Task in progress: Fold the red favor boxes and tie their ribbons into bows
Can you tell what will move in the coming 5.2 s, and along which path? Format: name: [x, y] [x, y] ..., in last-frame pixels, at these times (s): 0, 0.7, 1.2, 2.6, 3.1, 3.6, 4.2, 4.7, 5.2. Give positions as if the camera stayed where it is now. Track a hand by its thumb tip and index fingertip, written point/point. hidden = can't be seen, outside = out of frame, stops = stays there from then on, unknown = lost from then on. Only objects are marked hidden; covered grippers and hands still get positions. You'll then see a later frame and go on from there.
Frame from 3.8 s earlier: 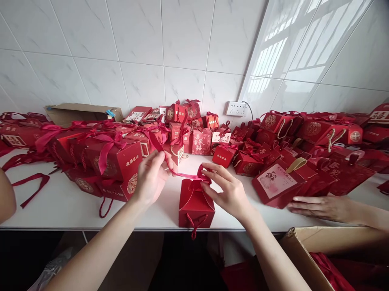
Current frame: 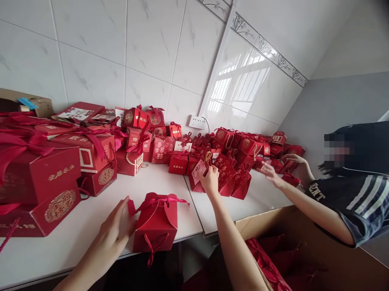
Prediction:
red favor box with petal flaps: [157, 223] [157, 223] [157, 223] [161, 231] [164, 232] [161, 231] [162, 234] stops
red satin ribbon: [156, 200] [158, 203] [160, 201] [162, 220] [162, 220] [163, 211] [159, 215] [164, 219] [164, 218]
left hand: [133, 219]/[129, 197] [133, 222]/[130, 201] [133, 205]/[140, 204] [138, 216]/[121, 235] [119, 227]/[95, 242] [138, 158]/[138, 172] [129, 145]/[120, 167] [159, 219]/[160, 221] [160, 214]/[159, 218]
right hand: [199, 173]/[205, 168] [227, 173]/[231, 170] [192, 181]/[191, 179] [187, 212]/[186, 222] [191, 217]/[200, 222] [191, 172]/[184, 177] [178, 210]/[178, 210] [168, 217]/[170, 221] [167, 217]/[169, 218]

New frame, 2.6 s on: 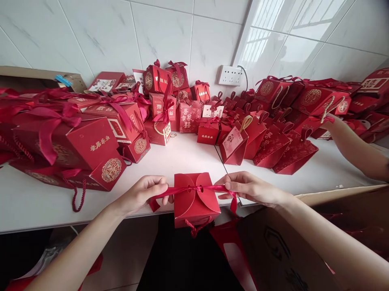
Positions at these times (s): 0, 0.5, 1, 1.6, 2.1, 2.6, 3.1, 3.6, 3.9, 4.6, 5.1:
red favor box with petal flaps: [196, 199] [198, 198] [198, 211] [197, 202] [197, 204] [198, 202] [198, 200] [199, 201] [198, 200] [196, 196] [199, 200]
left hand: [171, 184]/[159, 198] [155, 191]/[139, 200] [156, 118]/[159, 139] [141, 100]/[138, 133] [193, 188]/[194, 189] [193, 183]/[193, 187] [194, 185]/[194, 185] [195, 183]/[194, 185] [194, 183]/[194, 184] [184, 185]/[174, 189] [180, 196]/[169, 195]
right hand: [223, 184]/[222, 192] [227, 188]/[237, 193] [235, 138]/[223, 145] [213, 181]/[212, 180] [202, 187]/[204, 190] [200, 186]/[203, 187] [203, 182]/[204, 182] [203, 185]/[204, 187] [207, 185]/[207, 189] [212, 187]/[221, 196] [215, 186]/[225, 189]

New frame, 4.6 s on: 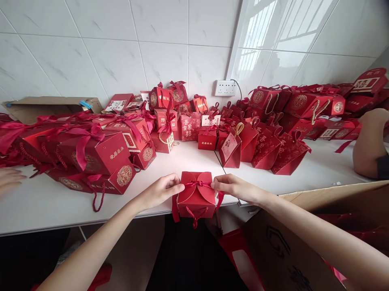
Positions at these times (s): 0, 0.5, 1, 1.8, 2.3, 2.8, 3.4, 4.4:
red satin ribbon: [197, 184] [198, 187] [198, 186] [195, 160] [196, 182] [196, 182] [200, 180] [202, 178]
left hand: [185, 185]/[178, 190] [182, 194]/[174, 195] [169, 192]/[158, 197] [176, 134]/[194, 126] [181, 159]/[181, 163] [193, 181]/[195, 183] [196, 177]/[195, 180] [196, 177]/[196, 180]
right hand: [209, 185]/[218, 195] [211, 185]/[222, 188] [228, 169]/[240, 177] [238, 137]/[205, 129] [213, 164]/[216, 171] [201, 180]/[202, 185] [205, 178]/[207, 182] [206, 180]/[206, 183]

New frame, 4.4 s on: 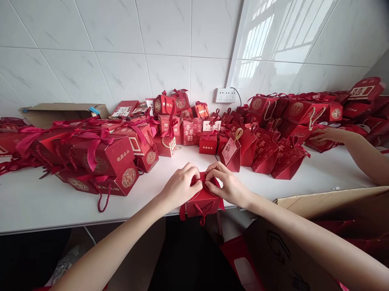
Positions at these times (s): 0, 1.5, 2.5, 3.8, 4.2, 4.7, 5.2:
red favor box with petal flaps: [202, 199] [192, 182] [192, 178] [185, 167] [191, 171] [190, 169] [189, 169]
red satin ribbon: [203, 180] [191, 164] [190, 159] [181, 155] [189, 158] [190, 147] [192, 133]
left hand: [197, 179]/[197, 182] [185, 168]/[185, 170] [181, 165]/[184, 165] [163, 131]/[165, 141] [164, 117]/[166, 130] [174, 117]/[172, 128] [173, 114]/[170, 127]
right hand: [207, 182]/[207, 184] [195, 163]/[198, 169] [201, 154]/[203, 162] [216, 156]/[208, 154] [218, 175]/[218, 181] [221, 145]/[210, 143] [205, 118]/[201, 114]

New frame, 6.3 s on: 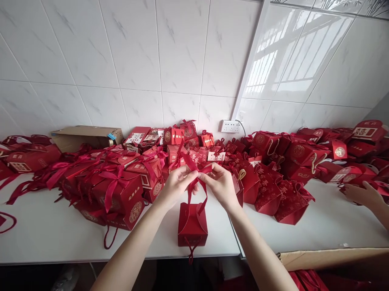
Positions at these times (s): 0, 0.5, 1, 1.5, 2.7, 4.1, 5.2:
red satin ribbon: [197, 179] [196, 183] [196, 188] [198, 194] [197, 217] [186, 215] [189, 211]
left hand: [199, 172]/[199, 175] [197, 178]/[197, 182] [196, 188]/[197, 192] [192, 190]/[199, 195] [182, 215]/[172, 225] [176, 219]/[179, 221] [185, 213]/[188, 215]
right hand: [197, 174]/[204, 175] [197, 193]/[198, 195] [200, 193]/[200, 189] [199, 190]/[192, 187] [210, 213]/[214, 227] [194, 210]/[186, 207] [194, 210]/[200, 212]

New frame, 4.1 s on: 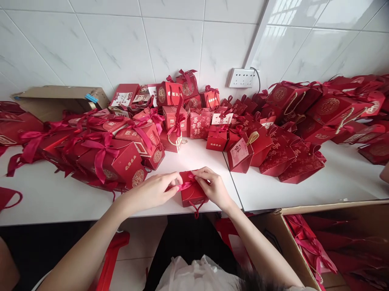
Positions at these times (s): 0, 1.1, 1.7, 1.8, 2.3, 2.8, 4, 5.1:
red satin ribbon: [189, 182] [192, 178] [194, 180] [194, 181] [193, 181] [194, 184] [196, 186] [186, 181]
left hand: [178, 187]/[182, 188] [187, 180]/[191, 181] [190, 176]/[194, 185] [190, 176]/[193, 185] [189, 175]/[189, 188] [180, 185]/[179, 190] [177, 186]/[178, 193] [183, 189]/[188, 189]
right hand: [197, 177]/[189, 175] [197, 177]/[204, 178] [200, 179]/[201, 180] [198, 183]/[200, 183] [198, 182]/[196, 182] [212, 187]/[207, 187] [211, 184]/[216, 196] [187, 179]/[186, 175]

